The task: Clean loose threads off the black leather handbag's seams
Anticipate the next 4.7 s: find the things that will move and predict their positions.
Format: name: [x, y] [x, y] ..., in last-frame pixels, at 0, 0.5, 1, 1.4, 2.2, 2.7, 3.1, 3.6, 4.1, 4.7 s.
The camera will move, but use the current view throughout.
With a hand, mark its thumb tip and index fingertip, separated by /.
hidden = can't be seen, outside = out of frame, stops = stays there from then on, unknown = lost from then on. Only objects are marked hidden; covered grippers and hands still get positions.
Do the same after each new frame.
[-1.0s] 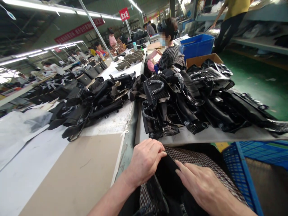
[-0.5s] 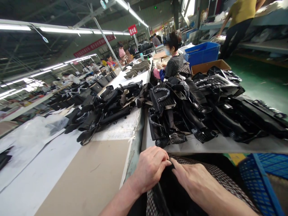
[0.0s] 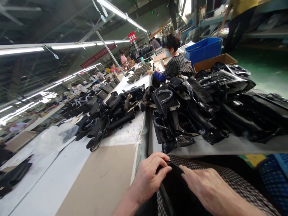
black leather handbag: [176, 193] [178, 193] [176, 196] [171, 199] [172, 195] [169, 203] [171, 204] [171, 202] [166, 208] outside
left hand: [168, 168]/[168, 171] [170, 167]/[172, 170] [170, 167]/[167, 165] [158, 177]/[157, 170] [160, 172]/[161, 173] [150, 176]/[156, 174] [149, 178]/[154, 174] [149, 185]/[149, 172] [143, 181]/[148, 182] [138, 184]/[142, 186]
right hand: [187, 176]/[183, 181] [188, 176]/[185, 184] [178, 180]/[170, 173] [173, 171]/[167, 175] [172, 166]/[169, 175] [165, 170]/[158, 177] [167, 170]/[161, 174] [168, 169]/[162, 173] [166, 175]/[159, 177] [162, 185]/[155, 186]

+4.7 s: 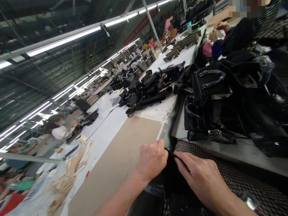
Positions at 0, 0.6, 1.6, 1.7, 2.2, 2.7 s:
black leather handbag: [176, 185] [173, 180] [172, 177] [174, 176] [183, 175] [188, 176]
left hand: [160, 149]/[163, 152] [158, 152]/[161, 155] [160, 153]/[161, 165] [162, 153]/[162, 157] [179, 151]/[182, 154] [174, 149]/[178, 147]
right hand: [181, 159]/[174, 157] [182, 157]/[174, 155] [181, 154]/[173, 151] [181, 154]/[174, 151] [188, 154]/[182, 160] [190, 151]/[184, 152]

